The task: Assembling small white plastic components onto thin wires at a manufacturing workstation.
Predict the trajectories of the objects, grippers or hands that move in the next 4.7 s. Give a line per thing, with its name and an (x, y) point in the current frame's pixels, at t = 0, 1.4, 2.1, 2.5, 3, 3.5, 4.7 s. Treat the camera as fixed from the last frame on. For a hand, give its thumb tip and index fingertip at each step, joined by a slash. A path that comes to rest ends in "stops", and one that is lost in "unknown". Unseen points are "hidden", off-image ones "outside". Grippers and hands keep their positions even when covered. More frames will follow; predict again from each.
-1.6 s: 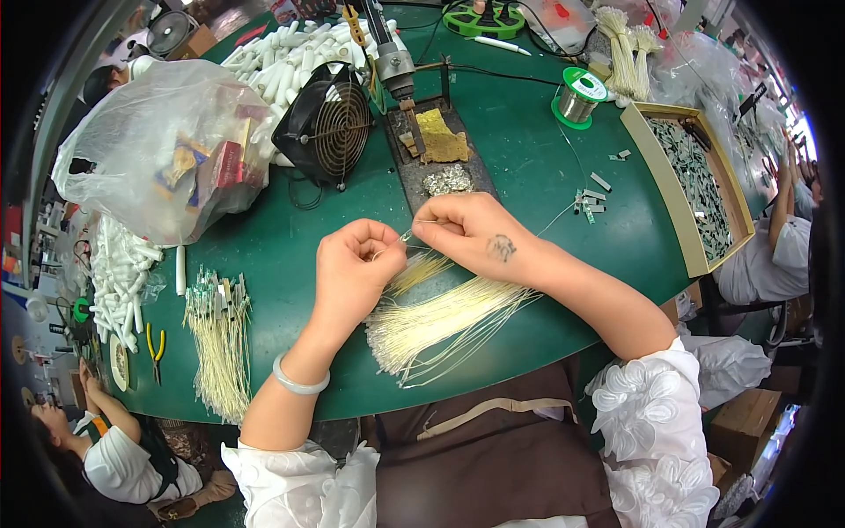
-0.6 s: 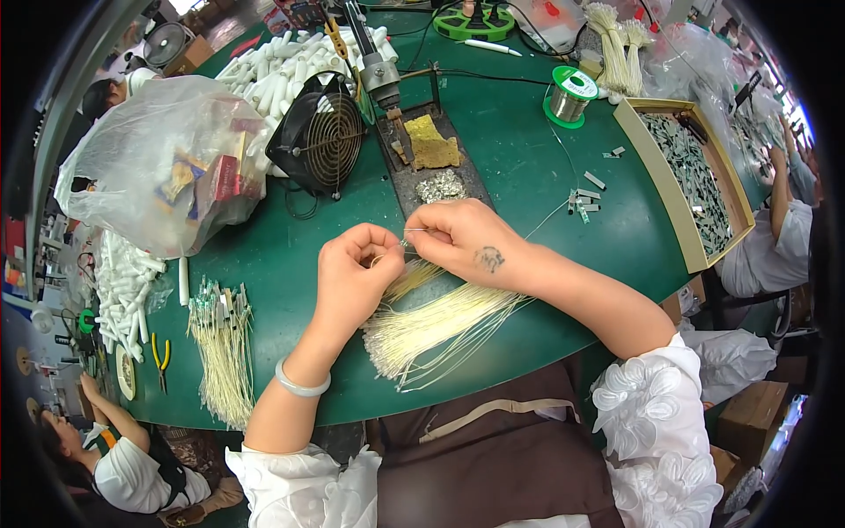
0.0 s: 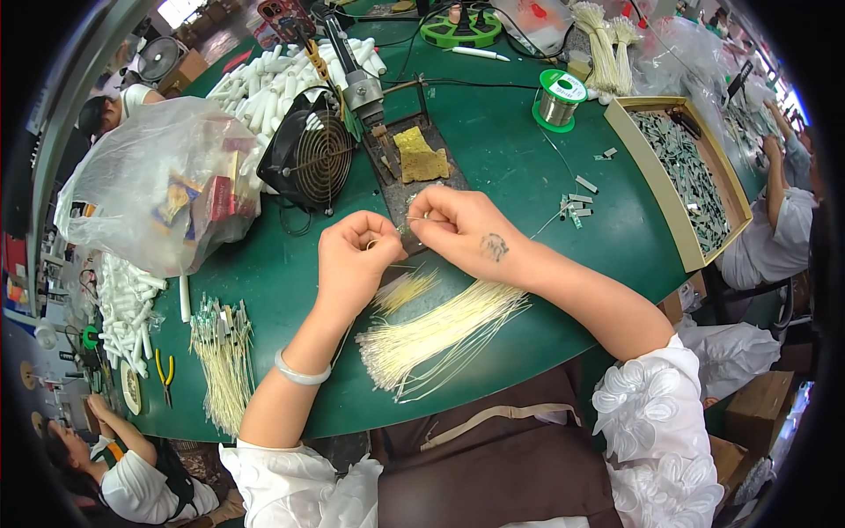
small green circuit board with wires: (400, 231) (399, 193) (316, 247) (201, 350) (203, 320) hidden hidden
small green circuit board: hidden hidden hidden hidden hidden (461, 222) (430, 265)
thin silver solder wire: (545, 224) (544, 215) (556, 155) (543, 156) (525, 157) (563, 149) (567, 223)
left hand: (394, 241)/(395, 237) (392, 199)/(396, 199) (304, 248)/(308, 262) (198, 354)/(200, 356) (210, 331)/(200, 326) (409, 294)/(405, 291) (417, 281)/(410, 273)
right hand: (417, 225)/(424, 228) (420, 196)/(423, 193) (556, 182)/(561, 179) (571, 205)/(579, 197) (535, 166)/(543, 162) (480, 221)/(468, 215) (444, 254)/(449, 252)

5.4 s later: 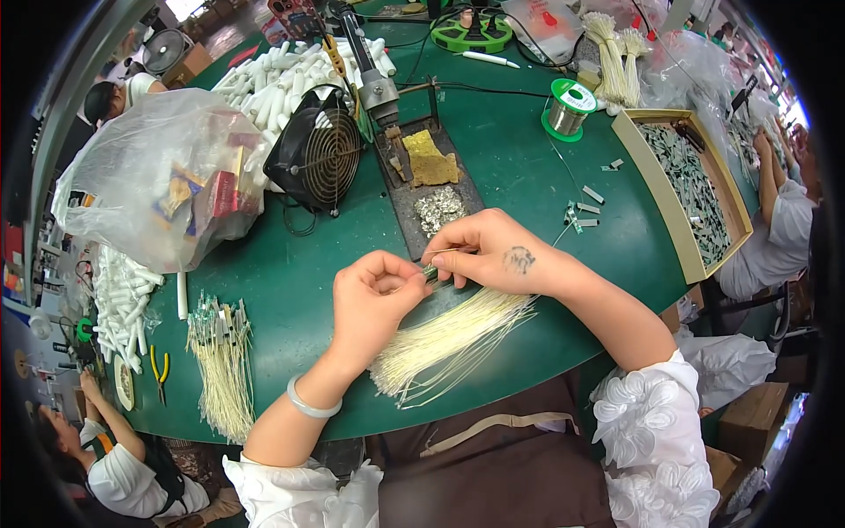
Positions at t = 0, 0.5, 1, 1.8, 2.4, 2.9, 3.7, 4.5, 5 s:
small green circuit board: (429, 271) (423, 267) (424, 262) (422, 234) (415, 204) (411, 199) (405, 196) (363, 277) (364, 341)
thin silver solder wire: (564, 232) (563, 236) (560, 233) (559, 229) (555, 222) (552, 223) (554, 223) (539, 226) (539, 228)
short yellow wire: (421, 276) (414, 271) (429, 251) (437, 222) (419, 202) hidden hidden hidden hidden
left hand: (419, 278)/(415, 275) (416, 274)/(411, 270) (418, 269)/(417, 266) (415, 242)/(417, 240) (408, 210)/(409, 209) (407, 204)/(410, 204) (398, 205)/(402, 206) (357, 291)/(355, 288) (380, 348)/(377, 343)
right hand: (436, 265)/(429, 265) (435, 262)/(437, 262) (433, 258)/(438, 261) (431, 234)/(436, 239) (433, 207)/(442, 205) (434, 204)/(442, 201) (434, 203)/(444, 205) (424, 337)/(424, 328) (419, 334)/(420, 323)

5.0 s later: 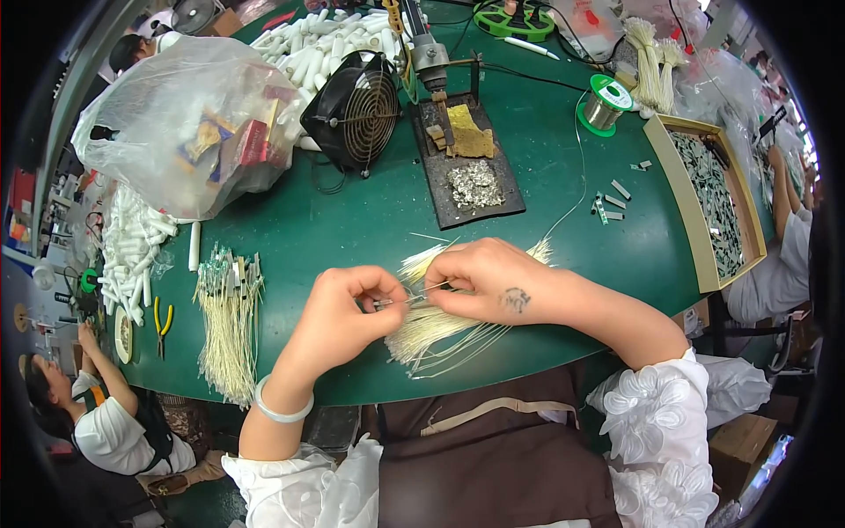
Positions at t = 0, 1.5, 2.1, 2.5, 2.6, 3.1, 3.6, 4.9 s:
small green circuit board: (383, 304) (415, 250) (452, 247) stops
thin silver solder wire: (570, 211) (586, 219) (590, 222) (590, 220) (590, 221) (582, 212) (578, 211) (579, 218)
long cream wire: (415, 298) (393, 291) (426, 290) (421, 295) (421, 295) hidden hidden (335, 322)
left hand: (399, 312)/(396, 307) (400, 255)/(399, 253) (447, 257)/(447, 253) (441, 255)/(443, 251) stops
right hand: (440, 302)/(443, 291) (460, 281)/(472, 271) (468, 252)/(472, 243) (470, 237)/(475, 231) (469, 234)/(474, 229) (464, 246)/(468, 233) (464, 252)/(465, 238) (461, 244)/(463, 235)

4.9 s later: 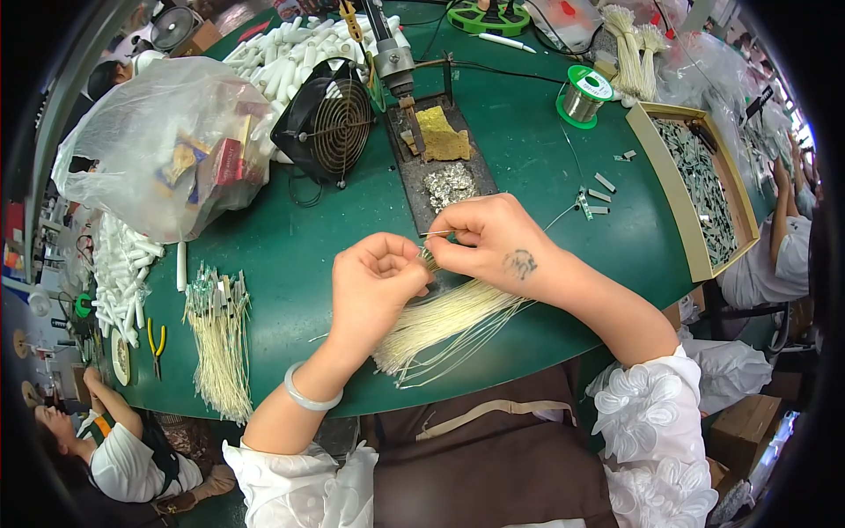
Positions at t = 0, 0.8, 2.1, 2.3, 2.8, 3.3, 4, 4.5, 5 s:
small green circuit board: (425, 255) (421, 244) (425, 189) (426, 181) (422, 174) (422, 171) (368, 203) (384, 223) (411, 247)
right hand: (439, 251)/(441, 241) (436, 238)/(439, 237) (446, 177)/(456, 179) (453, 185)/(462, 184) (447, 182)/(456, 183) (446, 178)/(454, 181) (431, 252)/(431, 248) (431, 255)/(433, 247) (430, 246)/(433, 240)

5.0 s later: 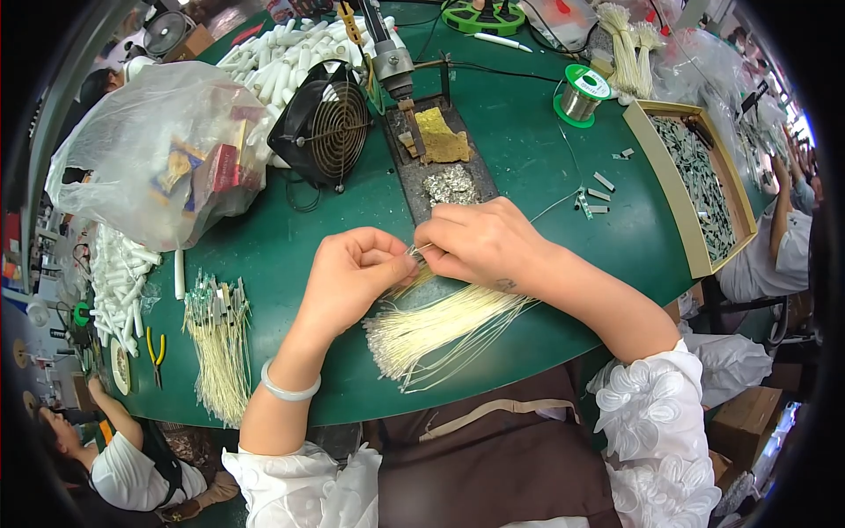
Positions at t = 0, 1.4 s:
small green circuit board: (412, 251) (412, 213)
short white wire: (420, 247) (417, 212)
left hand: (405, 260)/(405, 257) (406, 220)/(409, 220)
right hand: (432, 250)/(434, 243) (437, 203)/(445, 205)

